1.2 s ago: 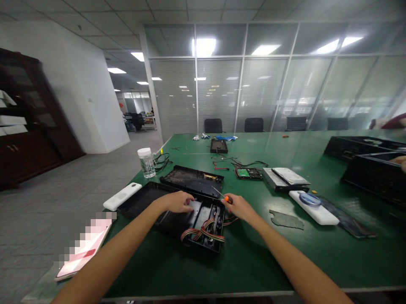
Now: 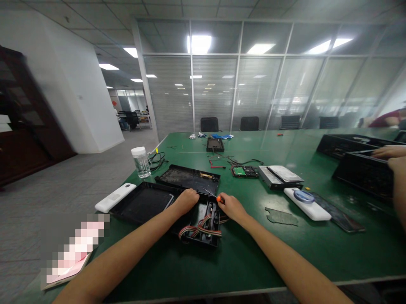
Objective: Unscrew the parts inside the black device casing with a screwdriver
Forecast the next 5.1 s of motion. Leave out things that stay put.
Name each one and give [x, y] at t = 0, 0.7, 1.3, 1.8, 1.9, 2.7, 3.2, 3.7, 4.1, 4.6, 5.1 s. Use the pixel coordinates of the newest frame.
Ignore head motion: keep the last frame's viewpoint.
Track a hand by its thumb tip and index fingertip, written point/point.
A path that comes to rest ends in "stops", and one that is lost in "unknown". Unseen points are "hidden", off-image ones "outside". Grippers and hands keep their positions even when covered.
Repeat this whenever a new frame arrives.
orange and black screwdriver: [219, 198] [223, 195] [227, 188] [228, 186] [229, 185] [227, 188] [225, 195] [221, 195] [214, 191] stops
left hand: [195, 198]/[196, 202] [209, 204]/[209, 205] [208, 203]/[210, 205] [210, 202]/[209, 204] [209, 201]/[208, 203] [208, 204]/[213, 202] [209, 204]/[213, 204] stops
right hand: [220, 203]/[218, 202] [220, 197]/[221, 198] [227, 195]/[229, 193] [231, 194]/[233, 190] [232, 194]/[234, 189] [237, 185]/[236, 183] [232, 188]/[233, 190] [223, 188]/[227, 190] [212, 179]/[219, 182] stops

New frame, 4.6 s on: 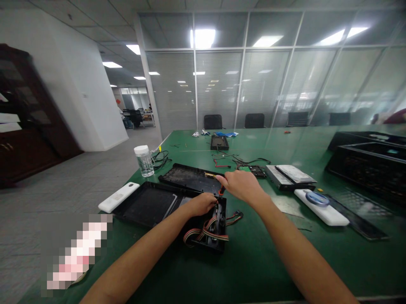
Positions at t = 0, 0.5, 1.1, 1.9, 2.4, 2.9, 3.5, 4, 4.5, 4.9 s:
orange and black screwdriver: [221, 193] [220, 193] [246, 175] [228, 274] [237, 273] [240, 226] [242, 194] [247, 192] [245, 192] [244, 192]
black casing panel with ribbon cables: [173, 212] [173, 212] [173, 212] [171, 212] [186, 223] [184, 201] [183, 180] stops
black casing panel with small gold board: [193, 178] [193, 178] [193, 178] [192, 179] [190, 177] [178, 223] [174, 221] stops
left hand: [214, 205]/[217, 207] [214, 205]/[217, 207] [213, 203]/[216, 203] [195, 188]/[197, 185] [197, 192]/[199, 189] [179, 251]/[180, 255] [189, 247]/[192, 239] [215, 222]/[216, 218] [218, 215]/[218, 216] [220, 215]/[217, 216]
right hand: [219, 178]/[226, 181] [218, 179]/[226, 183] [256, 184]/[252, 185] [225, 265]/[217, 253] [244, 269]/[239, 261] unknown

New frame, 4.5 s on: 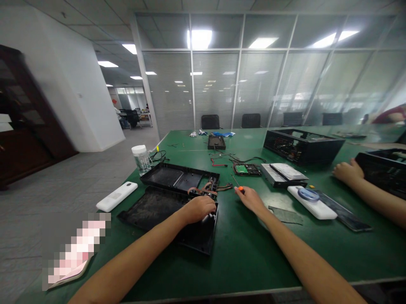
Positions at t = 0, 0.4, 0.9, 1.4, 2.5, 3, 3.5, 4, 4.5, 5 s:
orange and black screwdriver: [240, 189] [239, 190] [238, 184] [231, 199] [218, 195] [218, 195] [218, 197] [260, 171] [217, 274] [231, 264]
black casing panel with small gold board: [171, 217] [171, 217] [171, 217] [171, 217] [171, 217] [171, 217] [171, 217] [171, 217] [173, 218] [187, 223]
left hand: [214, 211]/[214, 212] [216, 211]/[213, 213] [212, 212]/[215, 216] [211, 212]/[215, 205] [211, 212]/[214, 205] [212, 213]/[216, 205] [212, 213]/[215, 207] [211, 220]/[216, 218] [190, 187]/[195, 181] [189, 195]/[194, 191]
right hand: [236, 189]/[238, 196] [234, 189]/[237, 196] [238, 190]/[241, 187] [240, 186]/[242, 193] [214, 182]/[224, 186] [216, 181]/[223, 186] [217, 192]/[221, 195] [255, 177]/[255, 177] [210, 270]/[205, 254] [231, 258]/[229, 259]

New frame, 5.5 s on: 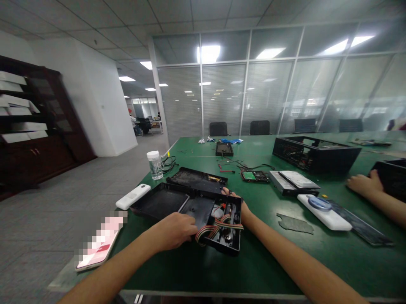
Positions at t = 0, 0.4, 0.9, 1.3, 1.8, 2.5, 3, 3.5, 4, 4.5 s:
orange and black screwdriver: [223, 205] [254, 192] [242, 197] [241, 198] [243, 196] [244, 182] [239, 192] [240, 199] [235, 201] [236, 201]
left hand: [190, 238]/[191, 236] [183, 246]/[186, 241] [196, 200]/[196, 195] [196, 199]/[199, 199] [201, 203]/[207, 203] [221, 207]/[223, 209] [220, 211]/[222, 212] stops
right hand: [225, 201]/[223, 197] [253, 193]/[253, 196] [237, 196]/[240, 206] [235, 197]/[238, 207] [236, 195]/[239, 206] [247, 193]/[248, 187] [249, 184]/[248, 187] [249, 186]/[248, 191] [244, 192]/[243, 194] [245, 192]/[244, 194]

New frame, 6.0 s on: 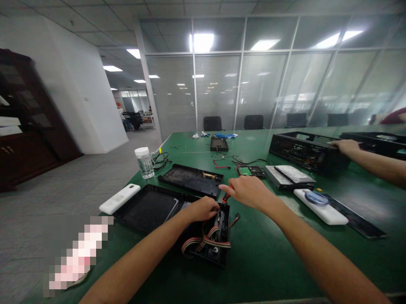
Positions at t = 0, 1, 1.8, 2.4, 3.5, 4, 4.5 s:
orange and black screwdriver: [225, 199] [259, 185] [253, 299] hidden [239, 198] [238, 198] [241, 188]
black casing panel with ribbon cables: [173, 217] [173, 217] [195, 238] [188, 175] [184, 180] stops
black casing panel with small gold board: [191, 180] [191, 180] [191, 180] [183, 202] [175, 217] stops
left hand: [216, 213]/[217, 214] [197, 208]/[199, 210] [197, 194]/[198, 192] [191, 229]/[187, 228] [213, 215]/[214, 216] [216, 213]/[216, 214] [216, 215]/[215, 218]
right hand: [222, 187]/[232, 189] [248, 183]/[246, 192] [258, 289]/[254, 287] [223, 207]/[216, 205] [236, 199]/[233, 200] [236, 199]/[233, 200] [239, 193]/[240, 193]

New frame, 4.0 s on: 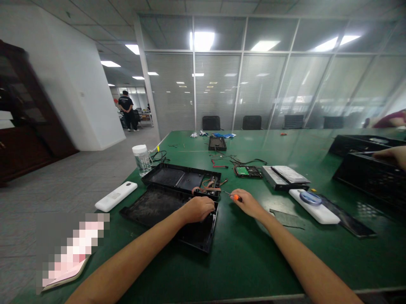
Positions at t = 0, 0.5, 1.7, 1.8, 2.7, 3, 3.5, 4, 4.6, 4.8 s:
orange and black screwdriver: [235, 197] [238, 187] [223, 201] [221, 197] [217, 195] [217, 195] [217, 196] [240, 189] [218, 229] [219, 273]
black casing panel with small gold board: [172, 216] [172, 216] [172, 216] [172, 216] [172, 216] [172, 216] [172, 216] [172, 216] [172, 216] [179, 223]
left hand: [213, 211]/[213, 213] [213, 214]/[211, 217] [211, 212]/[212, 207] [211, 212]/[212, 207] [211, 212]/[212, 207] [211, 212]/[212, 207] [211, 212]/[212, 207] [211, 211]/[212, 211] [206, 200]/[208, 198] [186, 192]/[190, 187]
right hand: [233, 199]/[230, 200] [236, 192]/[237, 192] [228, 189]/[236, 195] [223, 187]/[227, 187] [213, 182]/[219, 182] [215, 179]/[221, 183] [214, 180]/[222, 186] [250, 177]/[242, 184] [213, 236]/[211, 235] [226, 275]/[213, 258]

